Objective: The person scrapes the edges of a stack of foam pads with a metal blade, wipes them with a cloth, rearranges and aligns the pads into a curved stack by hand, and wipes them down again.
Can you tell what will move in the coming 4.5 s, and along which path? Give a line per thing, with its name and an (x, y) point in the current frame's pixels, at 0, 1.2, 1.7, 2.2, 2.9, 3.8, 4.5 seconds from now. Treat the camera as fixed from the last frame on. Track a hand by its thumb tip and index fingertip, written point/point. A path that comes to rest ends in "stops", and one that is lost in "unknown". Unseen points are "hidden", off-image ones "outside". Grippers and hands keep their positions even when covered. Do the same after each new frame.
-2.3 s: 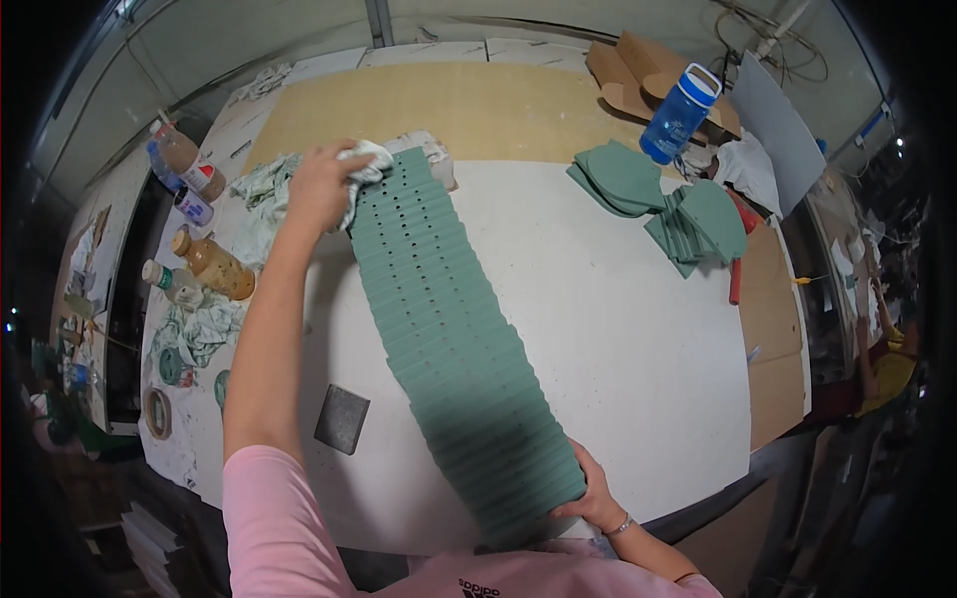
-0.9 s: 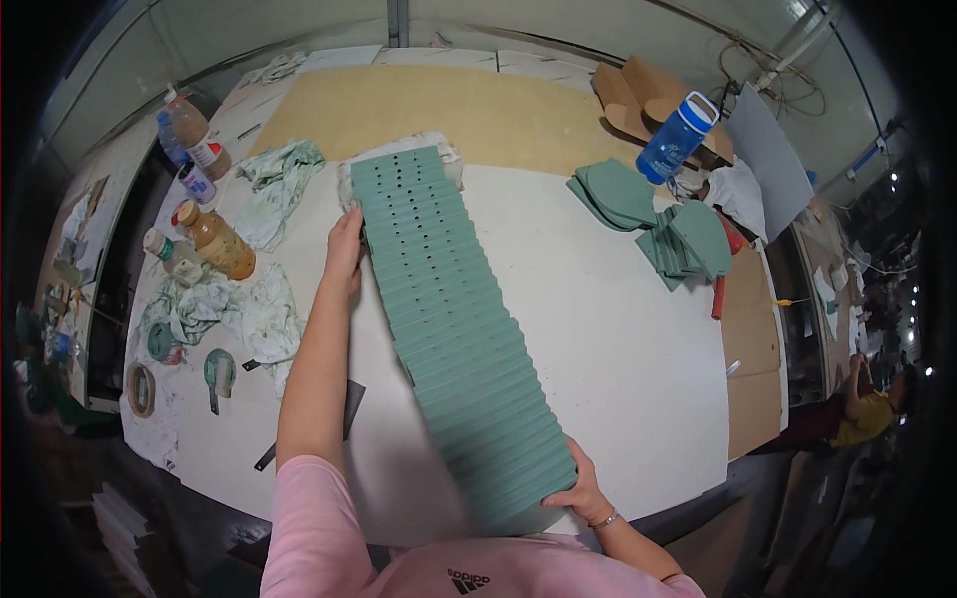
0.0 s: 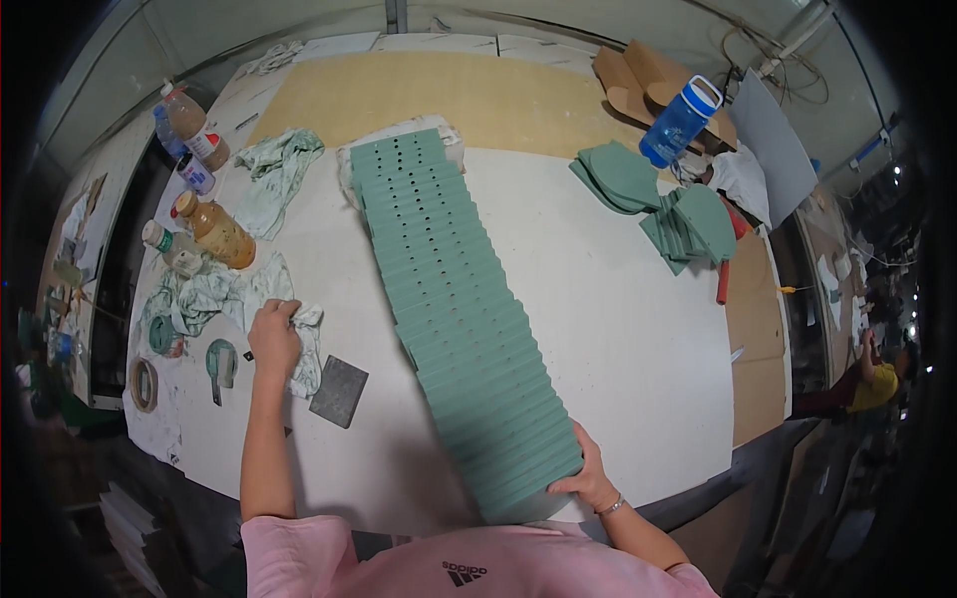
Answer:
white and green-stained cloth: (284, 317) (295, 279) stops
long stack of green foam pads: (456, 321) (466, 322) (472, 335) (482, 338) (532, 332) (552, 337) (528, 316)
left hand: (294, 327)/(298, 309) (357, 188)/(378, 187) (356, 191)/(374, 197) (365, 189)/(346, 216) (465, 186)/(408, 176) (436, 195)/(414, 207) (411, 178)/(409, 202)
right hand: (543, 491)/(552, 417) (545, 490)/(555, 419) (566, 473)/(556, 418) (594, 442)/(577, 403) (618, 391)/(615, 388) (636, 425)/(631, 407) (585, 414)/(618, 385)

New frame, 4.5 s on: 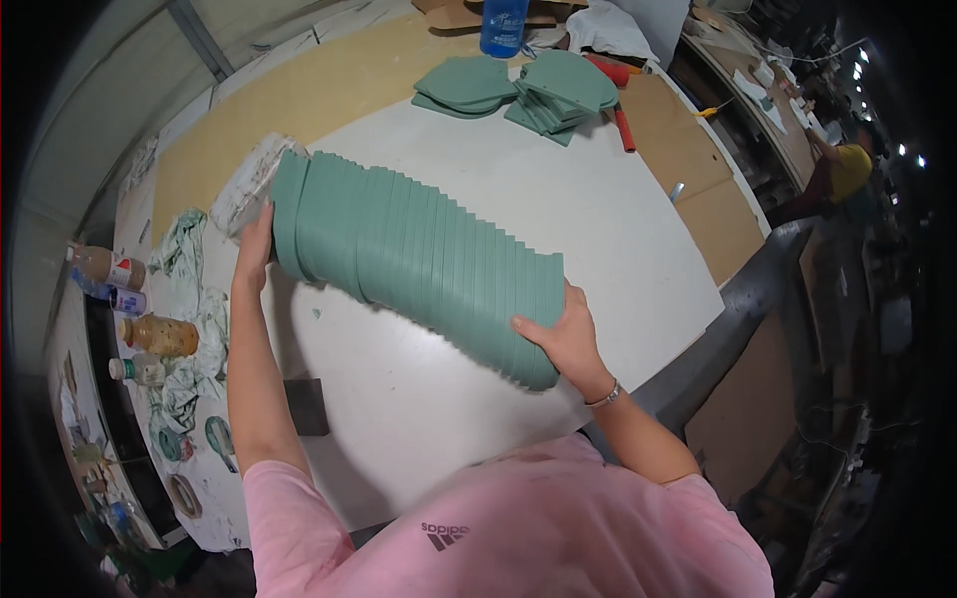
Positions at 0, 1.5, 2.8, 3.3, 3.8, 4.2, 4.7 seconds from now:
long stack of green foam pads: (419, 259) (415, 265) (418, 279) (434, 295) (439, 298) (452, 311) (469, 256)
left hand: (266, 200)/(282, 219) (267, 240)/(283, 241) (311, 196)/(278, 212) (356, 196)/(322, 191) (376, 215)/(334, 171) (392, 202)/(346, 169) (402, 174)/(353, 155)
right hand: (516, 323)/(541, 278) (527, 332)/(545, 274) (521, 325)/(522, 301) (554, 387)/(537, 387) (435, 270)/(420, 197) (421, 246)/(390, 189) (415, 204)/(392, 160)

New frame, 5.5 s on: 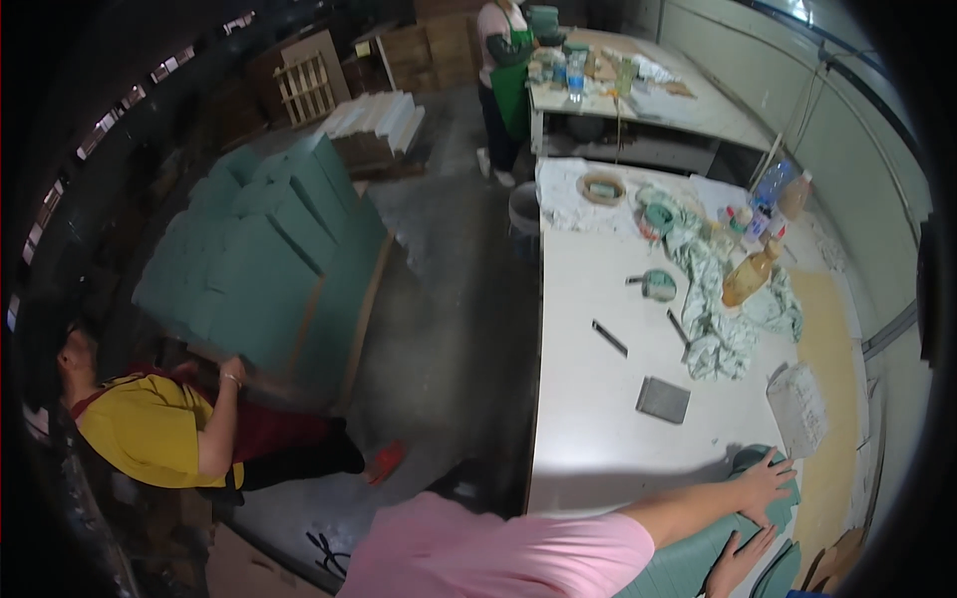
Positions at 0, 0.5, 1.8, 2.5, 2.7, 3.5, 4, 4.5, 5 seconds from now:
long stack of green foam pads: (695, 550) (694, 554) (693, 555) (688, 556) (679, 565) (691, 542) (692, 542) (688, 546) (682, 555)
left hand: (763, 530)/(787, 495) (762, 528)/(786, 493) (762, 529)/(787, 493) (760, 528)/(786, 491) (759, 536)/(786, 497) (736, 506)/(781, 475) (743, 501)/(783, 471) (749, 500)/(784, 475) (744, 498)/(796, 481)

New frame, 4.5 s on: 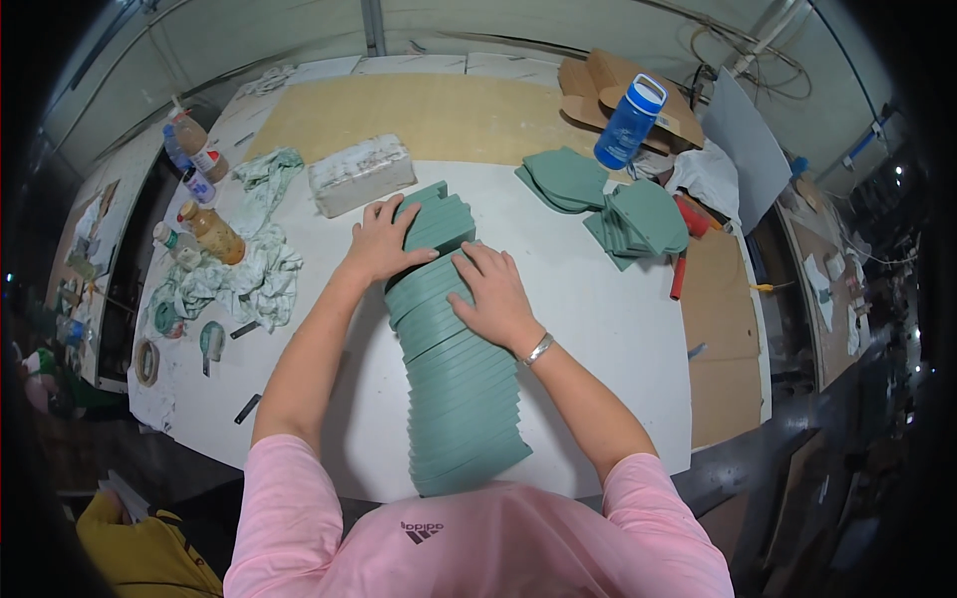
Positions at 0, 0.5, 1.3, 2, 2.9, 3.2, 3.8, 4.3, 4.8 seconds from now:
small stack of green foam pads: hidden (418, 220) (396, 230) (414, 227) (398, 209) (370, 217) (372, 214) (372, 220) (370, 224)
left hand: (427, 256)/(413, 206) (426, 259)/(426, 187) (373, 222)/(356, 205) (391, 221)/(375, 195) (377, 229)/(372, 213) (372, 250)/(381, 252) (375, 271)/(398, 275) (374, 276)/(393, 274) (385, 279)/(398, 281)
right hand: (453, 298)/(459, 257) (458, 282)/(462, 250) (442, 237)/(447, 237) (435, 230)/(434, 214) (411, 212)/(418, 166) (388, 235)/(364, 180) (397, 211)/(395, 157) (401, 195)/(406, 163) (405, 197)/(408, 165)

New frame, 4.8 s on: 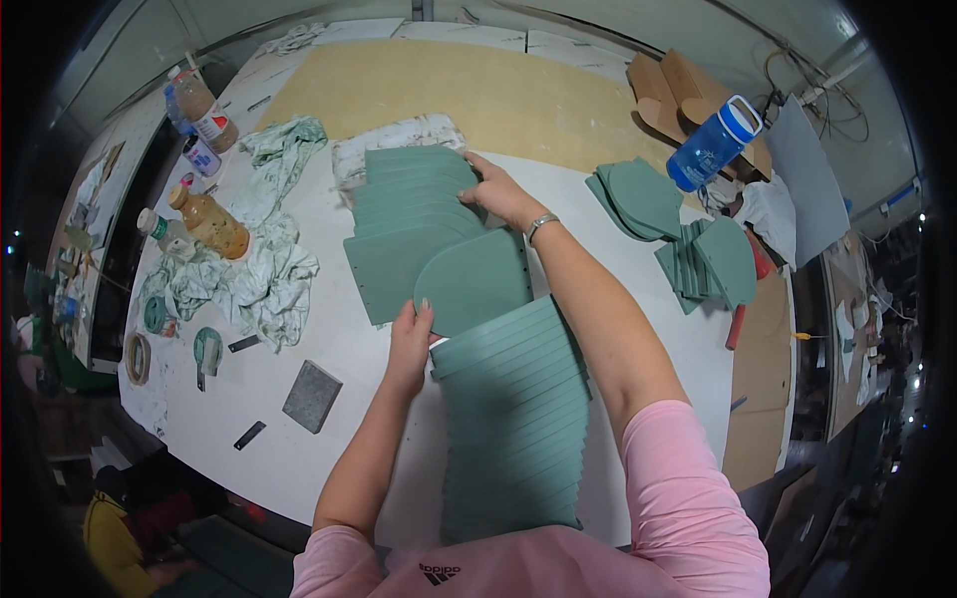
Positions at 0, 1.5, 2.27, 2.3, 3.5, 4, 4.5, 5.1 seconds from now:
long stack of green foam pads: (513, 423) (519, 440) (516, 432) (517, 433) (519, 446) stops
small stack of green foam pads: (410, 224) (421, 238) (424, 249) (425, 250) (429, 264) (461, 284) (485, 297) (424, 234)
left hand: (425, 300)/(439, 302) (395, 259)/(373, 223) (404, 298)/(364, 247) (404, 298)/(364, 247) (429, 325)/(382, 270) (429, 322)/(372, 286) (428, 334)/(384, 325) (412, 289)/(396, 240)
right hand: (458, 197)/(463, 156) (518, 316)/(524, 321) (519, 318)/(525, 321) (520, 318)/(525, 321) (482, 298)/(484, 225) (527, 278)/(548, 203) (540, 293)/(599, 228) (478, 267)/(487, 213)

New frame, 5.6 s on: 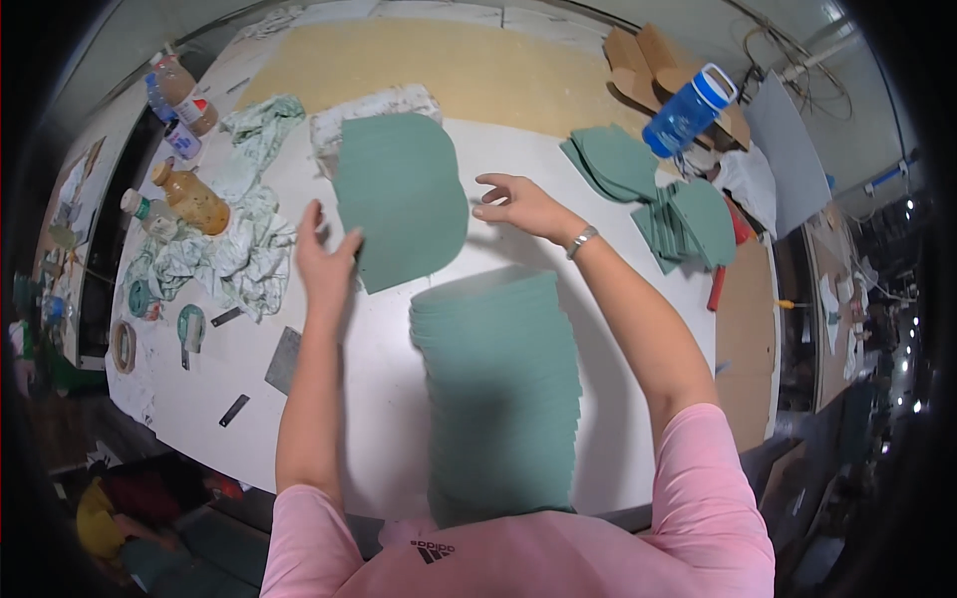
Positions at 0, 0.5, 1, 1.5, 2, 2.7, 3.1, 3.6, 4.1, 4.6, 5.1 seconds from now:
long stack of green foam pads: (498, 396) (497, 402) (498, 404) (515, 413) (500, 394) (509, 383) (516, 374) (493, 387) (492, 365) (492, 369) (496, 361)
left hand: (352, 239)/(322, 208) (454, 349)/(442, 275) (489, 371)/(472, 277) (524, 358)/(511, 286) (529, 345)/(505, 272) (558, 338)/(525, 267) (568, 329)/(533, 256) (540, 340)/(495, 261) (503, 298)/(489, 230) (549, 315)/(515, 241) (552, 311)/(514, 232)
right hand: (476, 215)/(480, 181) (590, 419)/(593, 338) (527, 527)/(555, 443) (544, 528)/(574, 457) (546, 504)/(579, 442) (548, 477)/(551, 429) (553, 467)/(556, 412) (522, 472)/(515, 420) (506, 452)/(509, 395) (474, 458)/(514, 386) (486, 418)/(528, 350)

